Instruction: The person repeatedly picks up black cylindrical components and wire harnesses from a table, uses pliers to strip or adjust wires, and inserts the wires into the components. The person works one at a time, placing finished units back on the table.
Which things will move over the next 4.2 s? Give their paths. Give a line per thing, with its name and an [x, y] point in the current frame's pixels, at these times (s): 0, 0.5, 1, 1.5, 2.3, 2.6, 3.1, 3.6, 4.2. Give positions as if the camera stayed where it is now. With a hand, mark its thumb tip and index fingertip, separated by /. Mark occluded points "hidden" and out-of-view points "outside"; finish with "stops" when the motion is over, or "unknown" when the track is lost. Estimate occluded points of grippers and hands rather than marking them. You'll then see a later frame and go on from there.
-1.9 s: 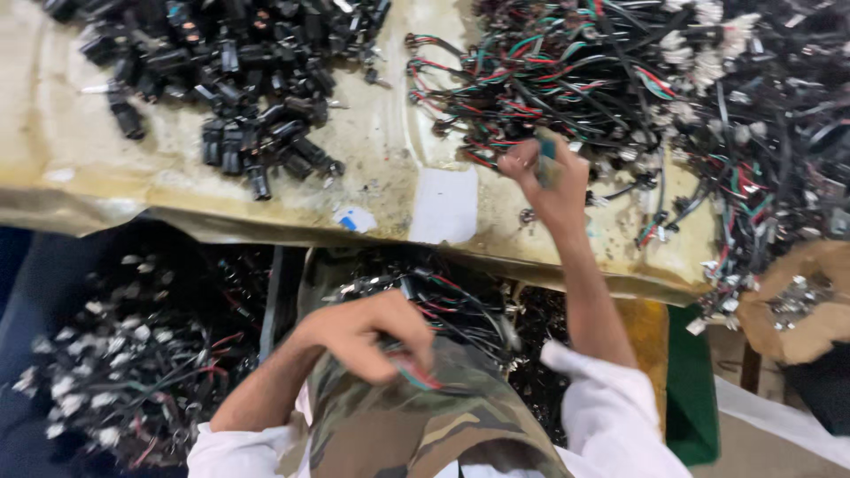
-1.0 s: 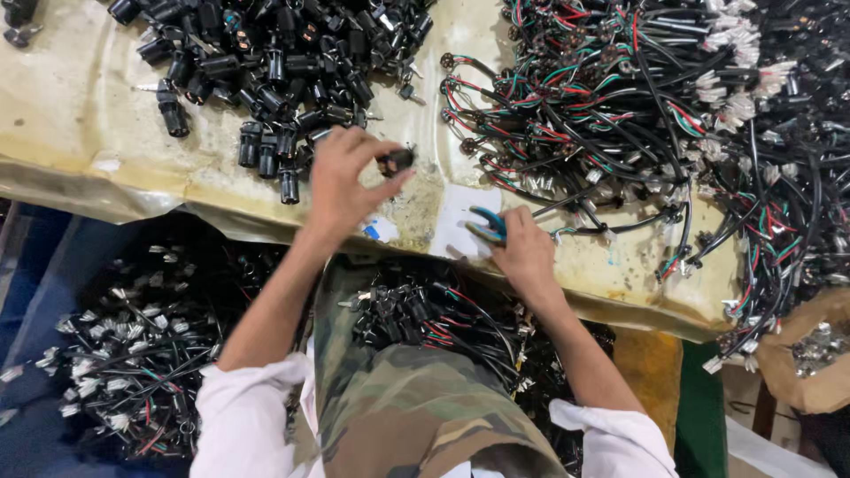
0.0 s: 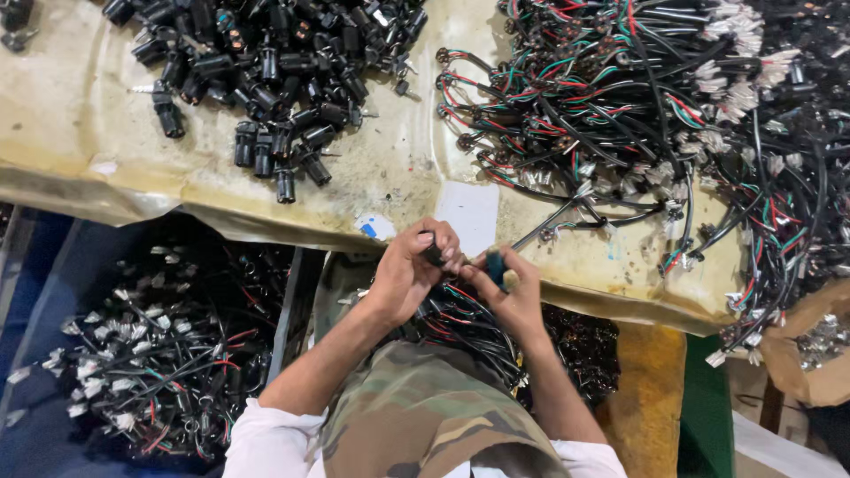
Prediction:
blue and yellow handled pliers: [499, 272] [622, 330] [514, 282] [508, 290] [505, 306] [495, 273] [568, 292] [556, 193] [457, 227]
black cylindrical key switch: [432, 252] [449, 274] [432, 237] [426, 256] [462, 309] [450, 292] [475, 327] [416, 301] hidden
black wire harness with white connector: [538, 230] [595, 193] [524, 222] [519, 227] [489, 228] [497, 219] [492, 244] [474, 314] hidden
black cylindrical key switch: hidden hidden hidden hidden hidden hidden hidden [325, 165] [389, 202]
left hand: [428, 232]/[439, 246] [473, 289]/[464, 260] [436, 251]/[444, 226] [431, 246]/[439, 256] [476, 340]/[474, 316] [468, 302]/[467, 283] [482, 357]/[475, 337] [406, 311]/[429, 279] [408, 206]/[379, 191]
right hand: [468, 273]/[479, 270] [554, 312]/[560, 297] [477, 278]/[490, 277] [472, 289]/[485, 285] [484, 323]/[487, 299] [458, 279]/[482, 272] [578, 297]/[554, 311] [527, 193]/[532, 186] [459, 245]/[472, 221]

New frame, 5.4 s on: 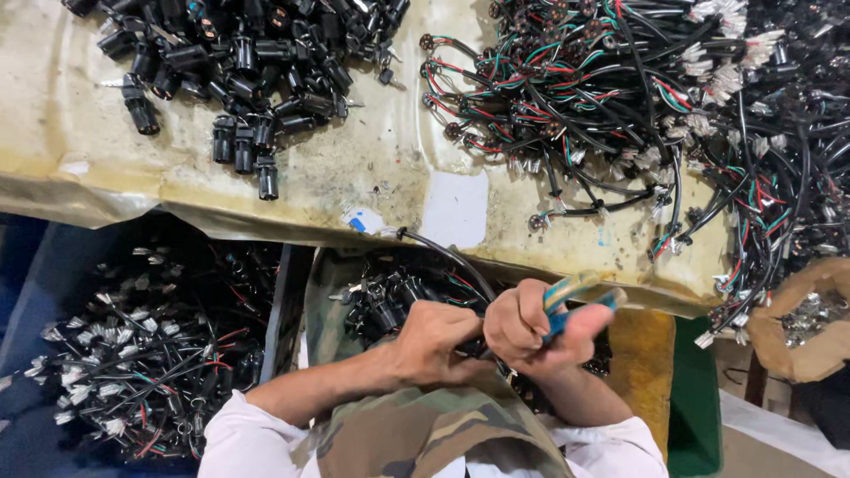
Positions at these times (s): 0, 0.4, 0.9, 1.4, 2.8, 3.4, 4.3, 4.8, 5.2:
blue and yellow handled pliers: [571, 307] [585, 310] [492, 148] [476, 158] [563, 271] [590, 307] [597, 171] [535, 206] [560, 153]
black cylindrical key switch: [470, 345] [468, 355] [419, 325] hidden hidden hidden hidden hidden hidden
black wire harness with white connector: [465, 266] [465, 271] [468, 333] hidden hidden hidden hidden hidden hidden
black cylindrical key switch: [268, 181] [268, 181] [268, 181] [266, 179] [431, 262] [467, 329] [430, 318] hidden hidden
black wire harness with white connector: hidden hidden hidden hidden [549, 199] [469, 246] [475, 329] hidden hidden
bunch of wire harnesses: [591, 80] [591, 80] [591, 80] [591, 80] [591, 80] [591, 80] [591, 80] [749, 6] outside
left hand: [486, 362]/[470, 337] [483, 368]/[470, 350] [426, 339]/[437, 316] [288, 178]/[259, 160] [457, 278]/[455, 260] [479, 341]/[474, 324] [415, 349]/[441, 323] [517, 137]/[616, 106] [561, 54]/[617, 30]
right hand: [606, 327]/[547, 335] [608, 324]/[550, 343] [485, 157]/[491, 143] [475, 160]/[482, 139] [477, 261]/[495, 248] [621, 329]/[555, 311] [591, 167]/[606, 167] [525, 199]/[539, 191] [565, 168]/[573, 138]

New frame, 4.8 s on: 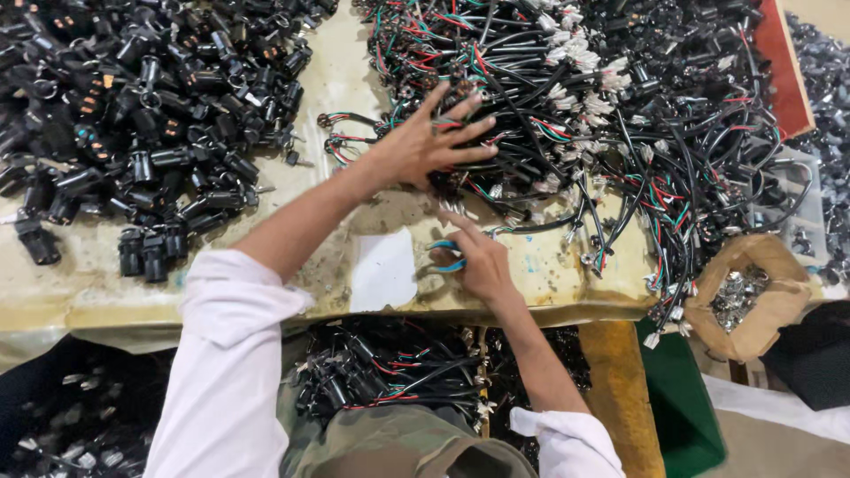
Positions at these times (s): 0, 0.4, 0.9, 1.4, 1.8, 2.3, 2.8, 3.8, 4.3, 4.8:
blue and yellow handled pliers: [448, 256] [466, 197] [460, 191] [506, 164] [524, 246] [543, 226] [543, 256] [539, 250] [550, 164] [523, 203]
bunch of wire harnesses: [491, 106] [492, 83] [504, 69] [514, 70] [493, 87] [494, 107] [483, 142] [479, 176] [479, 128] [478, 110]
left hand: [420, 194]/[493, 152] [438, 114]/[478, 86] [466, 67]/[489, 39] [469, 65]/[490, 34] [473, 142]/[474, 124] [525, 158]/[532, 85] [494, 220]/[515, 188] [502, 266]/[522, 219] [515, 201]/[531, 163] unknown
right hand: [437, 252]/[448, 242] [474, 210]/[473, 182] [454, 186]/[467, 184] [527, 169]/[521, 152] [496, 237]/[503, 241] [514, 211]/[525, 216] [531, 242]/[534, 249] [529, 238]/[543, 232] [538, 157]/[552, 142] [511, 187]/[526, 185]

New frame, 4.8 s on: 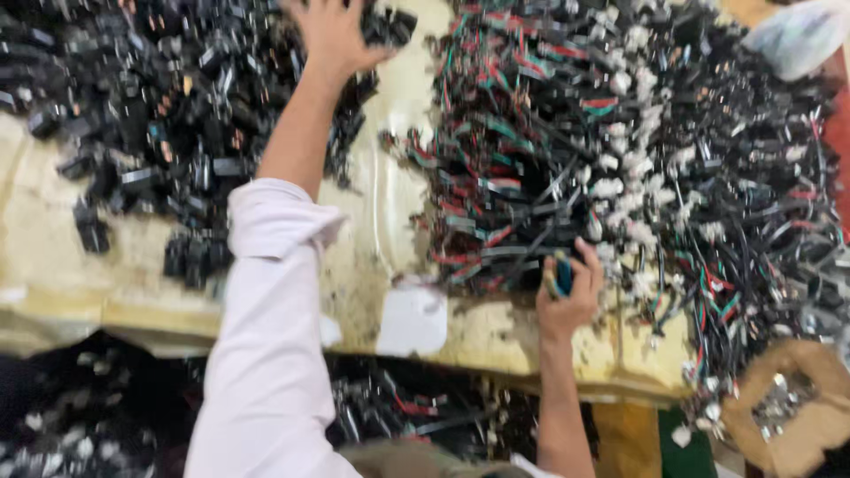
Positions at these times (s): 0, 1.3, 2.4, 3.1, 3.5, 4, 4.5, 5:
blue and yellow handled pliers: [560, 275] [403, 273] [404, 293] [413, 301] [414, 281] [409, 293] [454, 312] [440, 385]
black cylindrical key switch: hidden [379, 199] [406, 340] [483, 373] hidden hidden hidden hidden
black cylindrical key switch: hidden hidden hidden hidden hidden hidden [381, 304] [394, 387]
black wire harness with white connector: hidden hidden [459, 212] [483, 221] [466, 210] [459, 210] [461, 244] [388, 325]
right hand: [551, 255]/[566, 257] [406, 287]/[409, 262] [396, 296]/[414, 283] [410, 306]/[423, 290] [416, 310]/[419, 288] [416, 299]/[418, 282] [425, 322]/[441, 311] [405, 393]/[421, 374]

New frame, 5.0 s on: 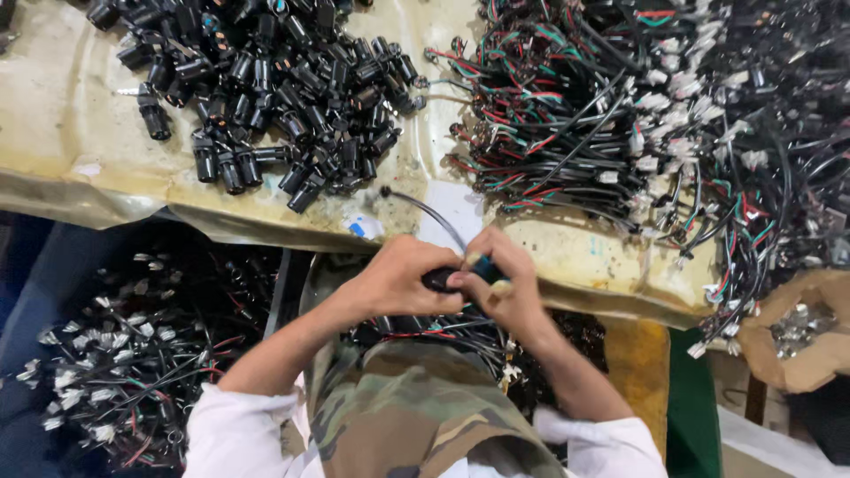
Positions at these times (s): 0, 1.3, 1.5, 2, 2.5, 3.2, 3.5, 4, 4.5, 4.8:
blue and yellow handled pliers: [489, 275] [494, 199] [641, 61] [445, 212] [458, 222] [536, 313] [571, 313] [523, 209] [639, 142] [810, 155]
black cylindrical key switch: hidden hidden hidden [415, 175] [429, 218] [443, 303] [467, 348] [417, 316] hidden hidden
black wire harness with white connector: hidden hidden [570, 132] [494, 183] [501, 197] [478, 235] [489, 253] [465, 323] hidden hidden
black cylindrical key switch: hidden hidden hidden hidden hidden hidden hidden hidden [376, 142] [378, 121]
black wire harness with white connector: hidden hidden hidden hidden hidden hidden hidden hidden [574, 195] [707, 157]
left hand: [458, 307]/[458, 284] [412, 232]/[405, 218] [396, 147]/[384, 126] [426, 195]/[413, 158] [431, 229]/[449, 207] [462, 318]/[462, 294] [489, 364]/[468, 343] [408, 343]/[437, 313] [390, 162]/[367, 145] [383, 134]/[372, 112]
right hand: [454, 282]/[471, 265] [498, 177]/[505, 171] [588, 65]/[610, 79] [438, 222]/[450, 207] [451, 233]/[466, 207] [490, 300]/[496, 291] [581, 335]/[531, 340] [520, 209]/[531, 197] [633, 137]/[632, 133] [787, 132]/[785, 118]

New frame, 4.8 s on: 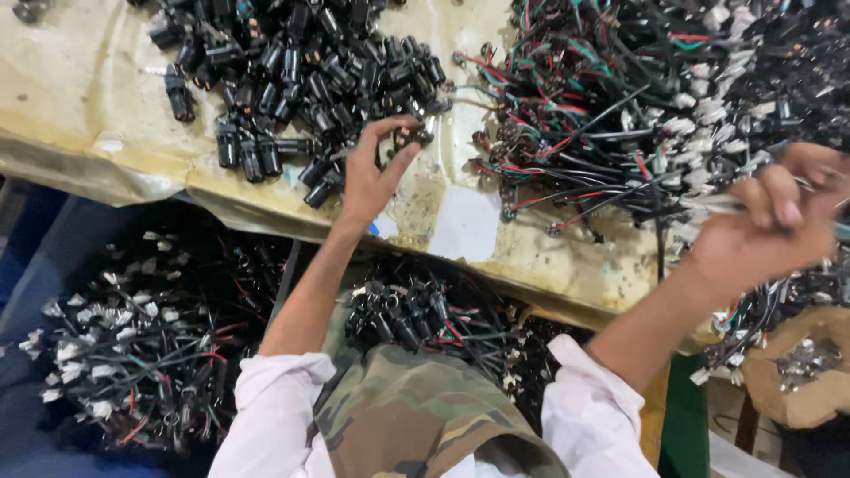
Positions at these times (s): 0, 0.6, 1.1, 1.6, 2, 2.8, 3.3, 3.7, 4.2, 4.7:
blue and yellow handled pliers: [823, 212] [499, 231] [580, 210] [556, 243] [504, 294] [505, 318] [581, 334] [574, 310] [520, 93] [536, 194]
black cylindrical key switch: [409, 137] [431, 214] [447, 242] [456, 261] [452, 300] [460, 326] [469, 357] [468, 356] [426, 325] hidden
black wire harness with white connector: [724, 204] [555, 256] [564, 295] [530, 187] [479, 225] [488, 239] [491, 272] [483, 274] [472, 340] hidden
black wire harness with white connector: hidden hidden hidden hidden [596, 127] [596, 127] [596, 127] [596, 127] [611, 116] [634, 96]
left hand: [413, 149]/[404, 128] [430, 202]/[438, 217] [466, 251]/[465, 248] [473, 273]/[477, 260] [463, 333]/[468, 311] [468, 350]/[469, 330] [478, 369]/[467, 348] [486, 372]/[471, 350] [415, 358]/[442, 329] [413, 128]/[424, 111]
right hand: [803, 189]/[801, 176] [504, 243]/[507, 221] [553, 207]/[564, 200] [508, 241]/[527, 238] [472, 325]/[477, 303] [478, 336]/[481, 314] [600, 347]/[548, 344] [582, 301]/[542, 327] [517, 113]/[543, 97] [520, 204]/[528, 196]

